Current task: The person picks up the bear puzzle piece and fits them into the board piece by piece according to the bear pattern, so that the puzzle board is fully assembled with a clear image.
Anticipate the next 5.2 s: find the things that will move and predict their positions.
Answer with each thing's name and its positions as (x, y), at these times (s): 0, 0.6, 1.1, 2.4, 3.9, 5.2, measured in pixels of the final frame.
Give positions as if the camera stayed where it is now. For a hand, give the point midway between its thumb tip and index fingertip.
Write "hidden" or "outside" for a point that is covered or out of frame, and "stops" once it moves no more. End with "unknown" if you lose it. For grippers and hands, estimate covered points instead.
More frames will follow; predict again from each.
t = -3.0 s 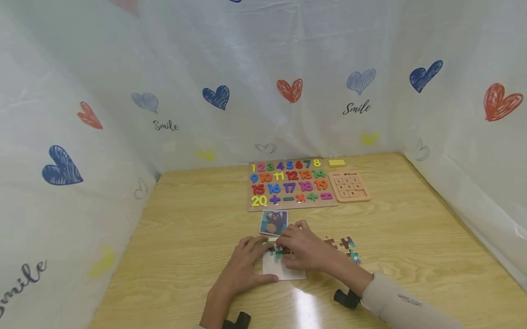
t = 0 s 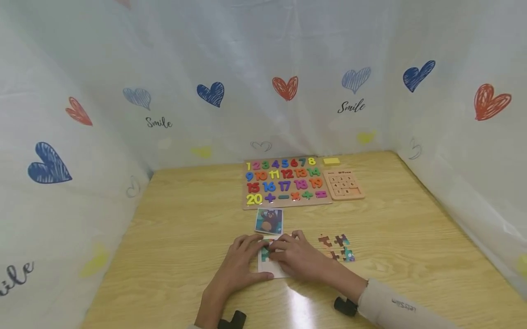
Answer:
brown and peach jigsaw center piece: (324, 240) (324, 240) (324, 240) (326, 241) (304, 245) (285, 253)
right hand: (271, 263) (310, 240) (329, 238) (326, 243) (305, 248) (286, 254)

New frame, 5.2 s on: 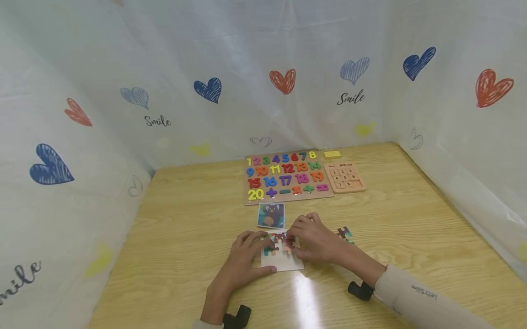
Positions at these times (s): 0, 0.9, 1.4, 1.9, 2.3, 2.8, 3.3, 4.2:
brown and peach jigsaw center piece: (287, 247) (279, 249) stops
right hand: (288, 248) (280, 247) (279, 251) (279, 252) (279, 252) (279, 254) (283, 250) (340, 232)

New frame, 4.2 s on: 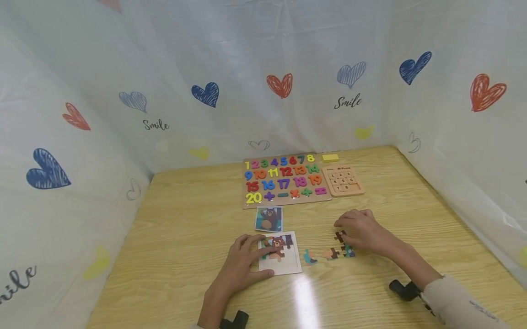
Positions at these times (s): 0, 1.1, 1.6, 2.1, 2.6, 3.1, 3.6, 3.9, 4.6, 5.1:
dark brown and green jigsaw edge piece: (341, 237) (340, 233) (332, 231) (323, 234) (316, 236) (311, 238) (307, 240) (304, 241) (299, 244) (296, 245)
right hand: (338, 235) (342, 236) (334, 236) (325, 239) (317, 241) (311, 243) (307, 244) (304, 247) (299, 249) (297, 249)

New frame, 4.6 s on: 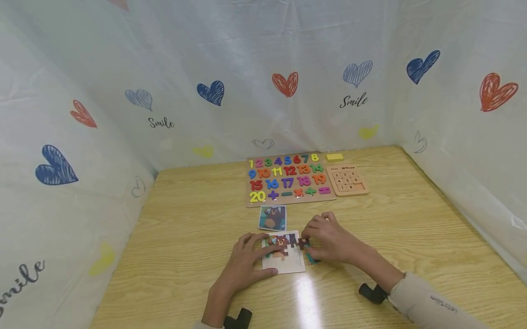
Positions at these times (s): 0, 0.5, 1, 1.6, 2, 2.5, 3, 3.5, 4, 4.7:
dark brown and green jigsaw edge piece: (303, 243) (300, 244) (297, 246) stops
turquoise jigsaw corner piece: (313, 259) (313, 259) (313, 259) (313, 259) (313, 259) (313, 259) (315, 257) (313, 256) (312, 252) (300, 253)
right hand: (303, 248) (301, 248) (297, 250) (292, 252) (291, 254) (298, 249) (313, 258) (311, 258) (309, 254) (297, 256)

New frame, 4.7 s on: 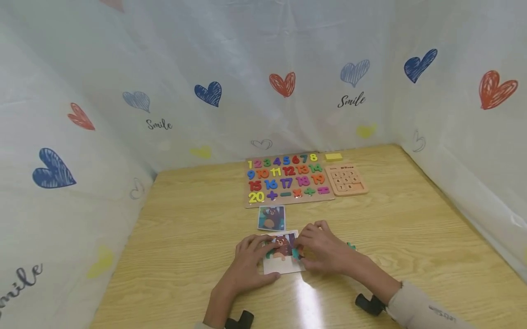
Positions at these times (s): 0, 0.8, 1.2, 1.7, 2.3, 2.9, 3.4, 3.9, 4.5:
turquoise jigsaw corner piece: (298, 253) (283, 257) (280, 261) (277, 261) (273, 262) stops
right hand: (296, 257) (280, 261) (277, 264) (275, 264) (271, 266) (271, 270) (276, 265) (307, 250) (331, 252)

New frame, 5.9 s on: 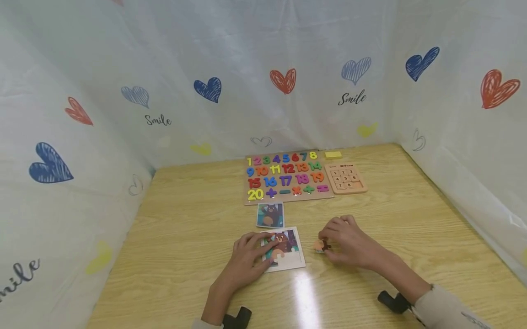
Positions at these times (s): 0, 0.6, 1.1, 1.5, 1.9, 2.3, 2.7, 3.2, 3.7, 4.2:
peach and brown jigsaw edge piece: (320, 246) (310, 247) (305, 249) (297, 252) (291, 254) (287, 257) (283, 257) stops
right hand: (322, 249) (310, 250) (303, 253) (297, 256) (292, 257) (287, 259) (283, 258) (282, 264) (280, 264) (302, 252)

